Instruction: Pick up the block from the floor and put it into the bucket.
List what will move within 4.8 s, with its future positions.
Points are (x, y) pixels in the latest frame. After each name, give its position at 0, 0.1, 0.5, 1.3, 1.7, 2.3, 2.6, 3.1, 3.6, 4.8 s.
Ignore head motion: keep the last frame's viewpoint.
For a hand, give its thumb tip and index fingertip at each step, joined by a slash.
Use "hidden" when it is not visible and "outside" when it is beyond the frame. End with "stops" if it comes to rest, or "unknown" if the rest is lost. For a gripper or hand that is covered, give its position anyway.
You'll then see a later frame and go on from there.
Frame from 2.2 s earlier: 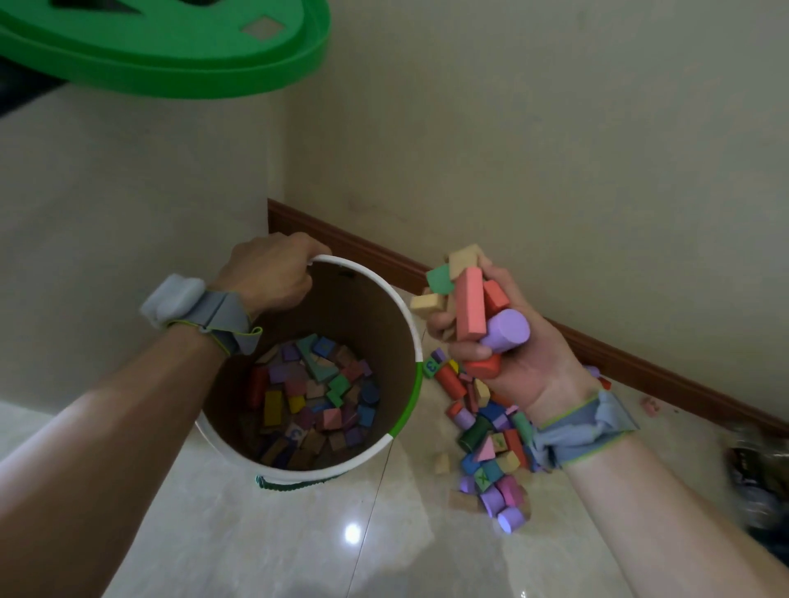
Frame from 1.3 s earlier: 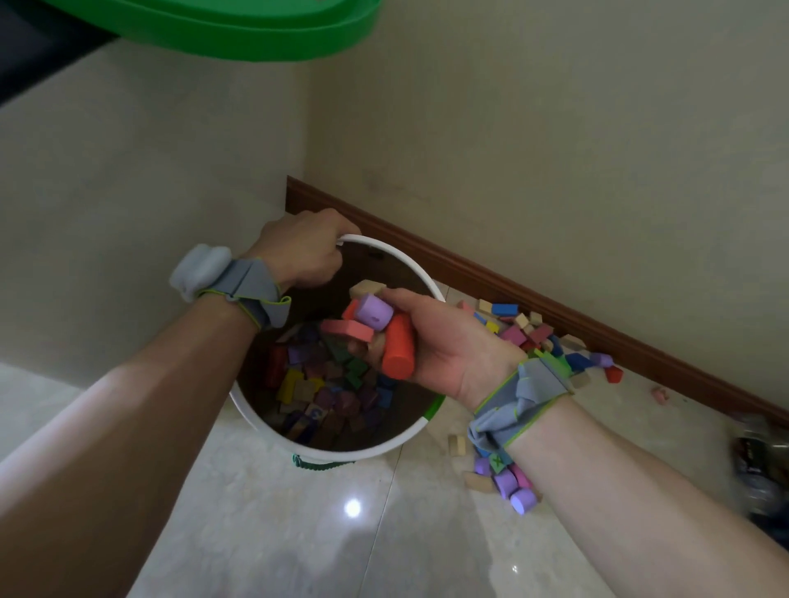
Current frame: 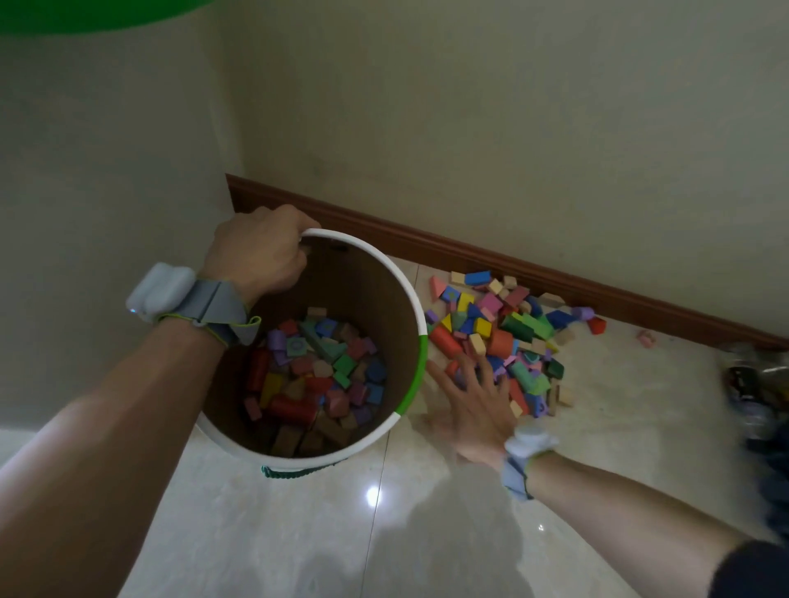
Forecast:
white-rimmed toy bucket: (313, 350) (311, 352) (311, 354) (336, 347) (340, 349) (340, 338) (343, 333) (344, 337) (342, 339) (304, 334)
handful of blocks with dark green cylinder and pink wedge: hidden hidden hidden hidden hidden (462, 335) (508, 292) (419, 306) (372, 299) hidden
left hand: (308, 244)/(318, 224) (304, 244)/(318, 222) (312, 241)/(326, 223) (337, 234)/(350, 216) (344, 235)/(357, 218) (342, 237)/(354, 221) (348, 236)/(349, 219) (343, 238)/(345, 221) (344, 241)/(351, 225) (305, 234)/(321, 211)
right hand: (415, 412)/(425, 356) (426, 425)/(435, 372) (428, 386)/(440, 350) (439, 399)/(444, 377) (435, 381)/(438, 367) (443, 321)/(441, 327) (507, 240)/(491, 255) (407, 241)/(383, 254) (360, 289)/(356, 272) (415, 340)/(439, 301)

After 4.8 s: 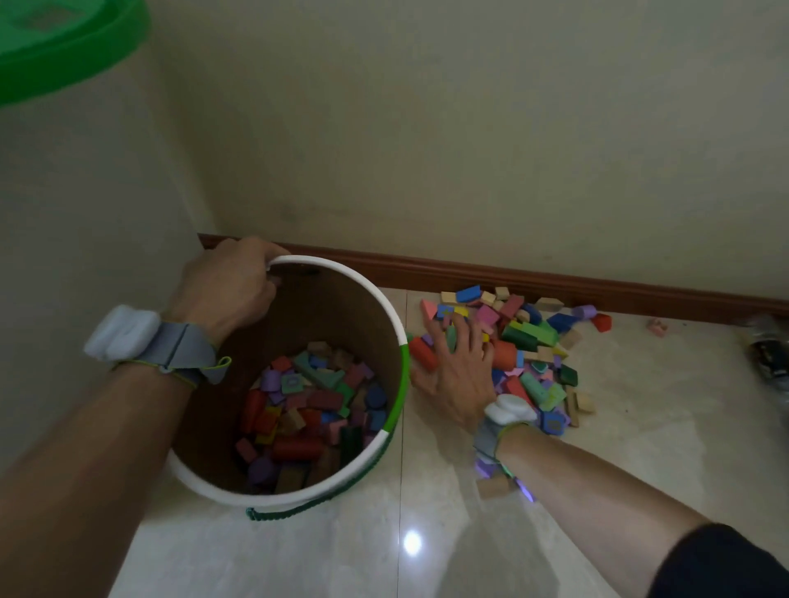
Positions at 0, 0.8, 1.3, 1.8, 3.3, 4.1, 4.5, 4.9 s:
white-rimmed toy bucket: (288, 381) (299, 379) (300, 371) (307, 387) (322, 408) (318, 411) (309, 417) (338, 462)
handful of pink, green, blue and red blocks: (441, 339) (439, 347) (438, 352) (442, 367) (400, 355) (368, 344) hidden hidden
left hand: (275, 277)/(290, 252) (285, 264)/(302, 242) (287, 263)/(300, 242) (287, 279)/(299, 256) (291, 304)/(302, 283) (291, 304)/(304, 284) (286, 313)/(297, 289) (335, 333)/(325, 315)
right hand: (410, 368)/(429, 324) (399, 344)/(407, 324) (403, 364)/(408, 347) (420, 375)/(426, 365) (379, 298)/(379, 323) (321, 336)/(329, 333) (428, 299)/(414, 300) (468, 476)/(471, 421)

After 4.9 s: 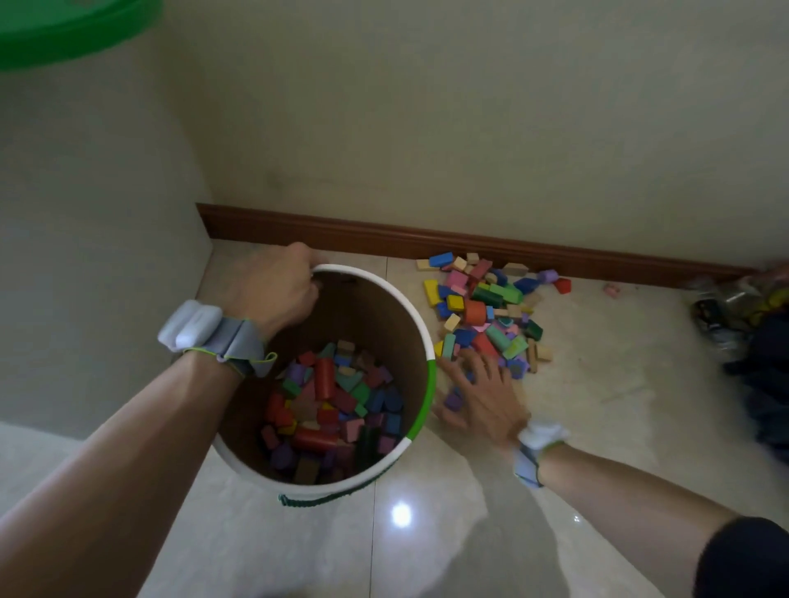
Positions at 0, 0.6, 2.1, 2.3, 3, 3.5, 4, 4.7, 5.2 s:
white-rimmed toy bucket: (323, 382) (320, 380) (328, 372) (329, 371) (332, 367) (331, 368) (332, 372) (354, 371) (360, 373)
handful of purple, magenta, blue and tan blocks: (469, 399) (472, 384) (476, 305) (464, 258) (359, 299) (350, 304) hidden hidden hidden
left hand: (318, 274)/(310, 261) (322, 270)/(332, 261) (327, 265)/(333, 253) (327, 265)/(329, 252) (325, 266)/(328, 252) (327, 265)/(330, 250) (326, 269)/(329, 257) (358, 265)/(363, 249) (365, 260)/(371, 249)
right hand: (437, 404)/(441, 362) (446, 415)/(447, 384) (474, 287)/(470, 296) (472, 226)/(461, 240) (378, 251)/(362, 270) (360, 309)/(341, 287) (444, 245)/(436, 239) (477, 393)/(508, 351) (464, 357)/(487, 332)

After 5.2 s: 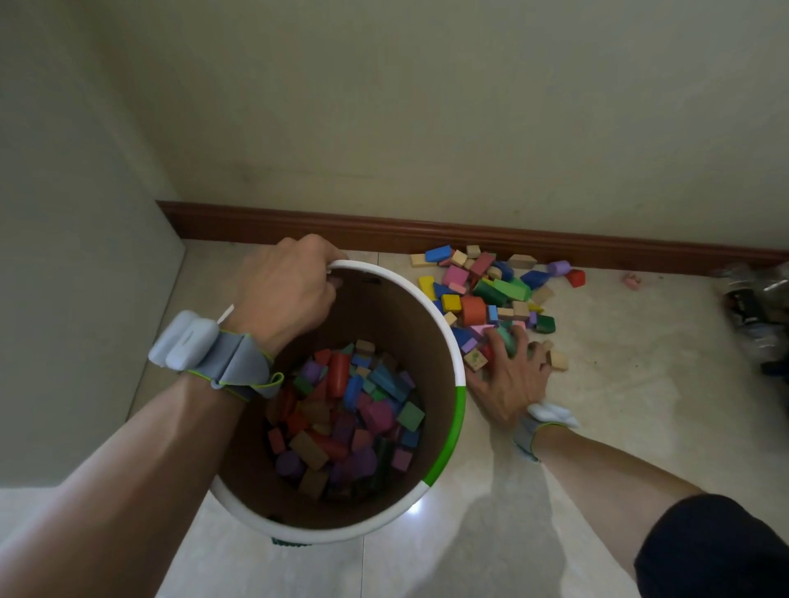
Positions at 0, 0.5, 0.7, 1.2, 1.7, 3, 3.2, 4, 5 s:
handful of red, mint and purple blocks: (503, 349) (505, 349) (503, 349) (502, 348) (502, 344) (393, 340) (407, 335) hidden hidden
handful of purple, blue and tan cubes: hidden hidden hidden hidden hidden (497, 437) (497, 437) (497, 437) (493, 391)
right hand: (463, 365)/(489, 335) (481, 355)/(500, 336) (484, 357)/(501, 330) (486, 350)/(498, 334) (493, 345)/(501, 334) (380, 333)/(352, 326) (390, 346)/(364, 336) (472, 255)/(465, 254) (467, 400)/(481, 372)

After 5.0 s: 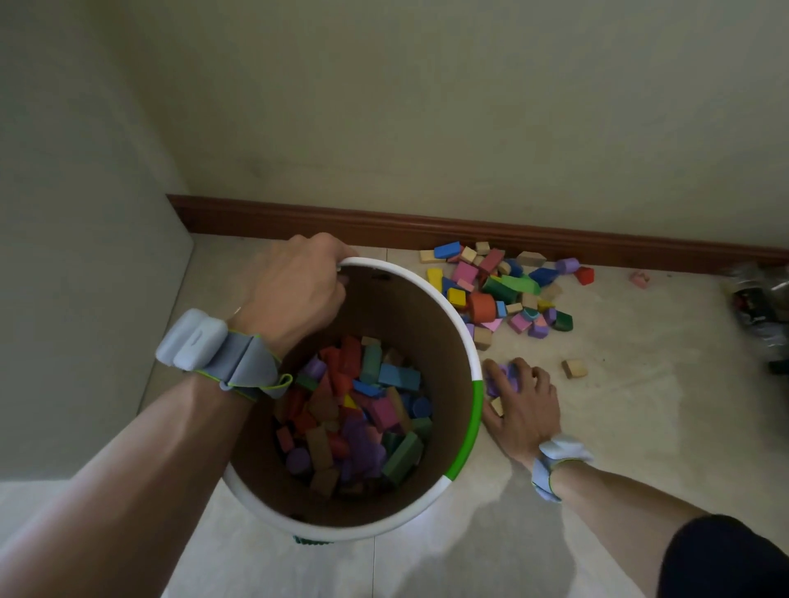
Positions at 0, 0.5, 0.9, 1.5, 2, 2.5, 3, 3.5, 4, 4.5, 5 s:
white-rimmed toy bucket: (351, 398) (352, 398) (353, 392) (355, 389) (345, 390) (349, 391) (323, 379) (302, 370) (297, 376) (300, 377) (302, 371)
handful of purple, blue and tan cubes: (503, 387) (499, 367) (497, 360) (502, 311) (409, 297) (388, 337) (360, 345) hidden hidden hidden hidden
left hand: (342, 267)/(356, 252) (344, 267)/(356, 251) (343, 269)/(354, 248) (344, 268)/(355, 249) (324, 274)/(343, 250) (323, 275)/(347, 263) (290, 266)/(318, 241) (271, 255)/(294, 230) stops
right hand: (477, 397)/(490, 369) (479, 371)/(484, 347) (482, 374)/(481, 346) (479, 323)/(487, 296) (399, 327)/(373, 259) (343, 361)/(340, 310) (341, 348)/(320, 337) (431, 289)/(440, 260) (417, 344)/(435, 310) (433, 363)/(439, 336) (434, 353)/(439, 333)

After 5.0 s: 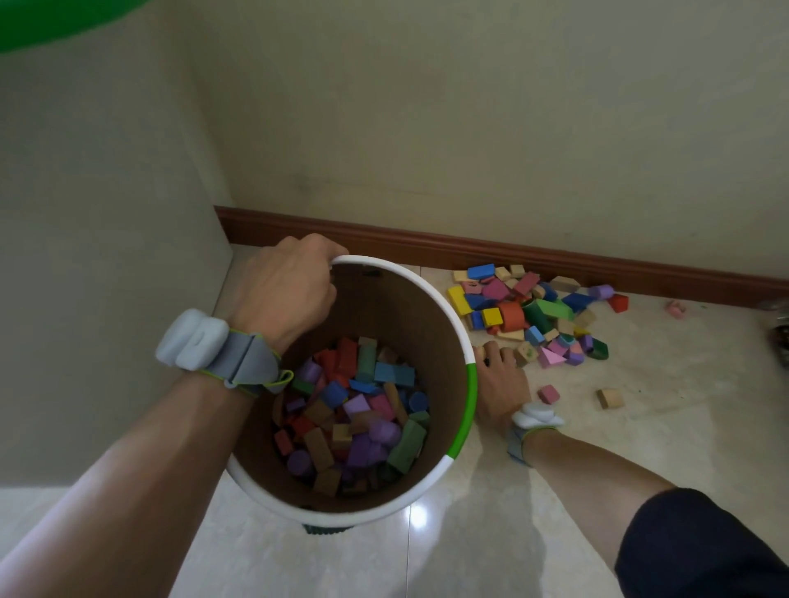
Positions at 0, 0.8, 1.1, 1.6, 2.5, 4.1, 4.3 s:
white-rimmed toy bucket: (349, 391) (349, 386) (350, 384) (349, 385) (348, 391) (363, 374) (363, 372)
handful of blocks with blue cube and yellow wedge: (492, 363) (517, 351) (513, 284) (411, 329) hidden hidden hidden
left hand: (324, 274)/(344, 248) (322, 277)/(339, 249) (320, 278)/(334, 249) (319, 277)/(337, 253) (318, 281)/(341, 255) (334, 254)/(353, 235) (334, 256)/(355, 231)
right hand: (467, 375)/(471, 355) (530, 329)/(526, 340) (525, 259)/(515, 277) (388, 285)/(384, 311) (461, 241)/(445, 244) unknown

